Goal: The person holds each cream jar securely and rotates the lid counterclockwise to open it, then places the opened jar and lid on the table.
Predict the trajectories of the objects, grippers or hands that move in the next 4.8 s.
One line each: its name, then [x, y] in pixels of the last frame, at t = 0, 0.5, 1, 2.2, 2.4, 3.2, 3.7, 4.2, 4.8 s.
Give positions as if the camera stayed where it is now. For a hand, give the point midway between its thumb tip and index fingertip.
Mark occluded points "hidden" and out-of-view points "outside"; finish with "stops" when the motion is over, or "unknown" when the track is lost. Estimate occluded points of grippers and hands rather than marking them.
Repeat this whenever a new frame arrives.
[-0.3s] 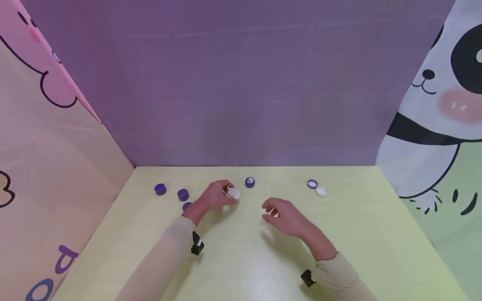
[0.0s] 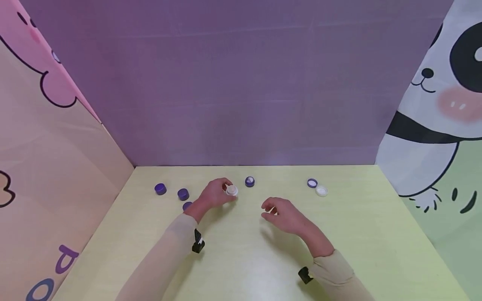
small white cream jar: [232, 191] [236, 188] [238, 185] [241, 185] stops
left hand: [228, 192] [231, 188] [233, 185] [237, 185] [237, 184] [231, 180] [226, 190] [200, 198] [179, 204]
right hand: [255, 211] [253, 209] [252, 213] [257, 220] [257, 220] [264, 216] [267, 222] [262, 227] [266, 230]

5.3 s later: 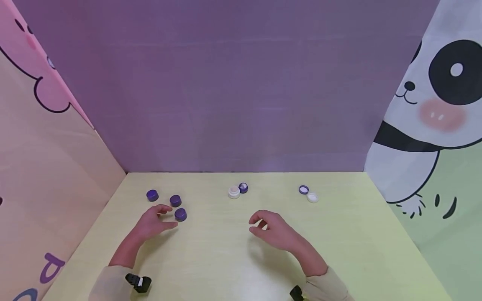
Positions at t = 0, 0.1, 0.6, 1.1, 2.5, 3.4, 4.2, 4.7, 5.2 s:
small purple cream jar: [181, 216] [181, 216] [181, 216] [180, 215] [194, 217] [215, 226] [225, 231] [232, 232] [239, 235]
purple jar lid with white liner: [180, 212] [180, 212] [180, 212] [180, 212] [195, 215] [217, 223] [228, 229] [235, 232] [243, 234]
left hand: [171, 215] [171, 216] [174, 215] [176, 214] [190, 216] [211, 224] [222, 228] [229, 230] [236, 233]
right hand: [244, 225] [237, 225] [212, 234] [215, 240] [231, 238] [247, 232] [247, 233] [243, 233] [242, 236]

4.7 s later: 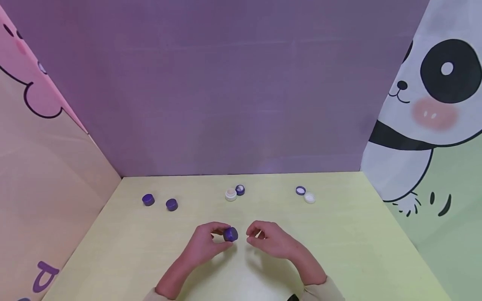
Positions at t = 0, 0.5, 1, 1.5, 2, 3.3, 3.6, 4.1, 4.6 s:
small purple cream jar: [229, 235] [236, 237] [237, 238] [238, 238] [238, 238] [241, 242] stops
purple jar lid with white liner: [233, 234] [241, 236] [243, 238] [243, 238] [243, 237] [247, 241] stops
left hand: [226, 233] [233, 235] [235, 237] [236, 236] [236, 235] [238, 240] stops

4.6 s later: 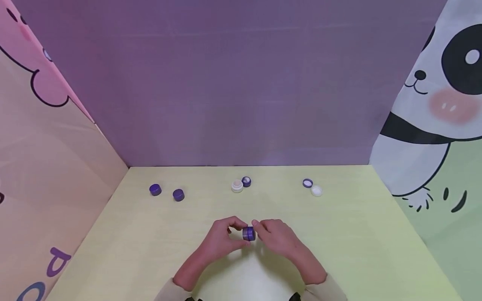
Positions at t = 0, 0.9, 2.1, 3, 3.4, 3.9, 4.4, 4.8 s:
right hand: [250, 229] [243, 235] [243, 230] [246, 234] [241, 235] [246, 228] [243, 235] [242, 236]

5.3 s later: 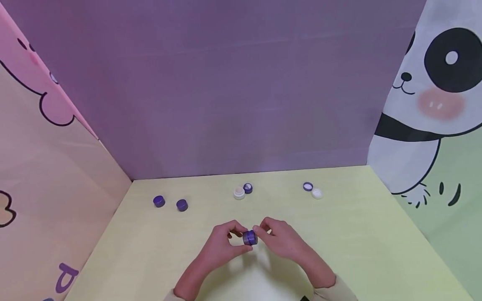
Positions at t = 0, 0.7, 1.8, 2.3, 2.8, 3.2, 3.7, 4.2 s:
right hand: [250, 229] [245, 240] [243, 238] [244, 235] [251, 229] [242, 235] [245, 234] [252, 229]

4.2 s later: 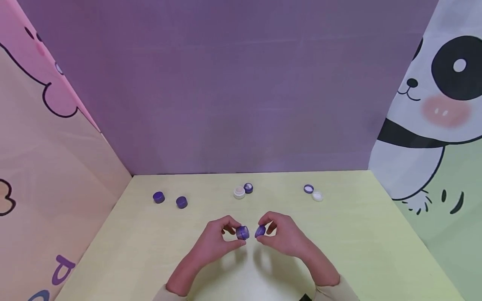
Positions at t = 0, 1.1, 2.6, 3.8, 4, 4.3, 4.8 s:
small purple cream jar: [242, 233] [242, 232] [245, 246] [249, 244] stops
purple jar lid with white liner: [260, 232] [270, 219] [304, 201] [307, 193] stops
left hand: [237, 233] [236, 233] [240, 246] [244, 244] stops
right hand: [252, 230] [260, 219] [295, 200] [298, 191] stops

